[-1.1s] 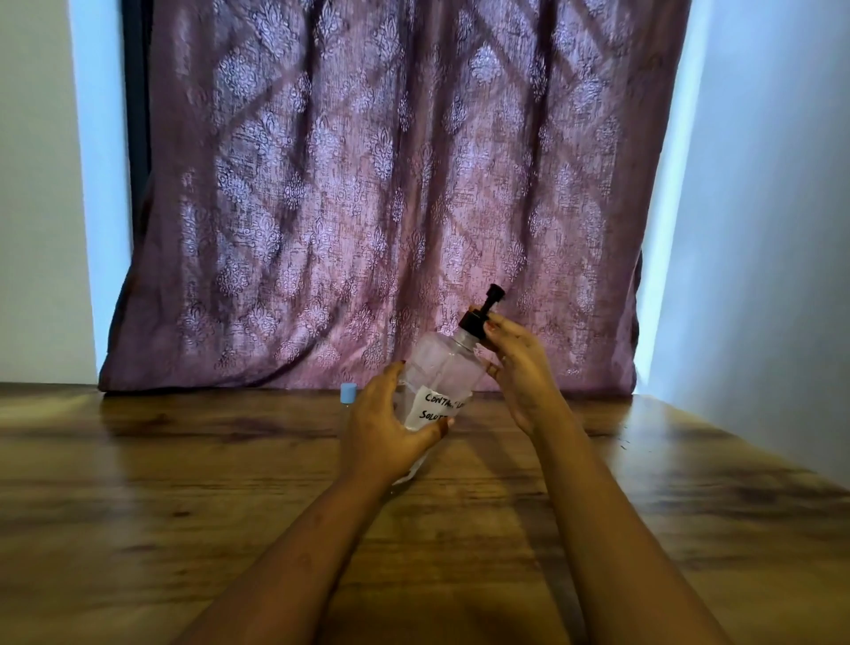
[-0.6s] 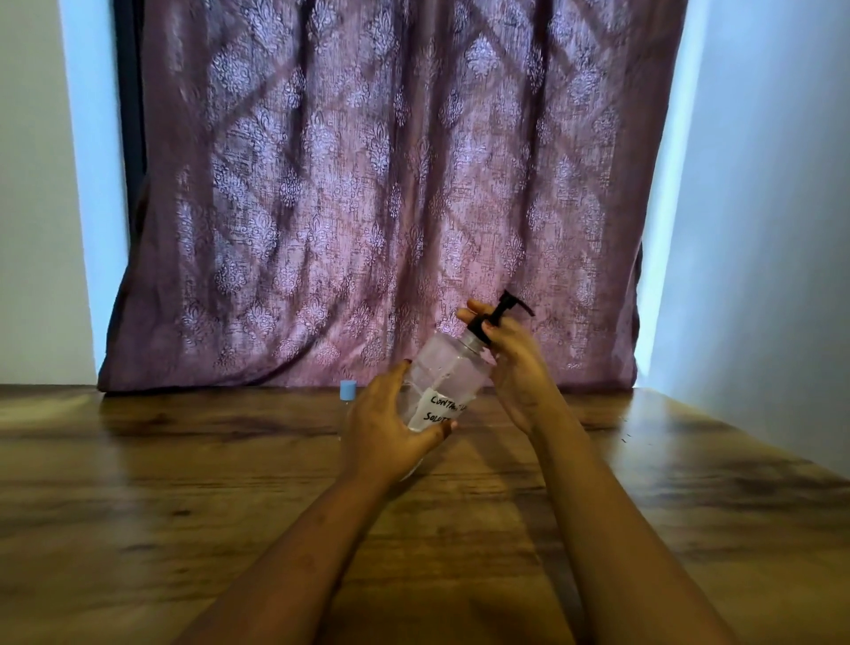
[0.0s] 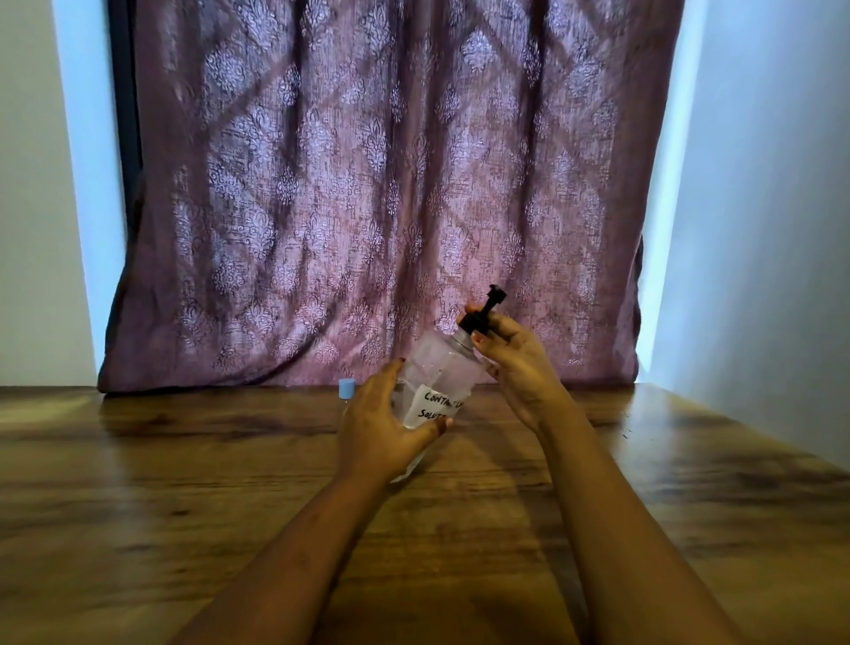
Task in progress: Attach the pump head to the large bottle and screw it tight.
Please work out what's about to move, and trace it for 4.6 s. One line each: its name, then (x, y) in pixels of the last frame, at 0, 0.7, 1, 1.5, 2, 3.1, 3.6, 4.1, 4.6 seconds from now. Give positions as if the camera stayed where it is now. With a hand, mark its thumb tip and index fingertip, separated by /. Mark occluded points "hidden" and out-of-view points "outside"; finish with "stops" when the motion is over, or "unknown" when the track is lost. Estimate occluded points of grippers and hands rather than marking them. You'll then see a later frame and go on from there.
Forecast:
large clear labeled bottle: (430, 396) (440, 404) (431, 398) (431, 397) (435, 400) (407, 386) (480, 368) (520, 386) (519, 384)
black pump head: (482, 313) (500, 322) (486, 318) (487, 318) (499, 320) (405, 274) (491, 273) (524, 298) (523, 297)
left hand: (454, 415)/(401, 355) (464, 422)/(414, 356) (457, 419)/(407, 360) (456, 419)/(405, 357) (459, 422)/(410, 357) (431, 391)/(384, 358) (415, 400)/(384, 353) (395, 413)/(378, 366) (357, 408)/(339, 391)
right hand: (469, 339)/(465, 311) (467, 333)/(476, 323) (466, 342)/(462, 314) (469, 332)/(466, 311) (463, 332)/(471, 317) (430, 374)/(437, 334) (466, 389)/(497, 357) (498, 396)/(542, 381) (419, 394)/(434, 357)

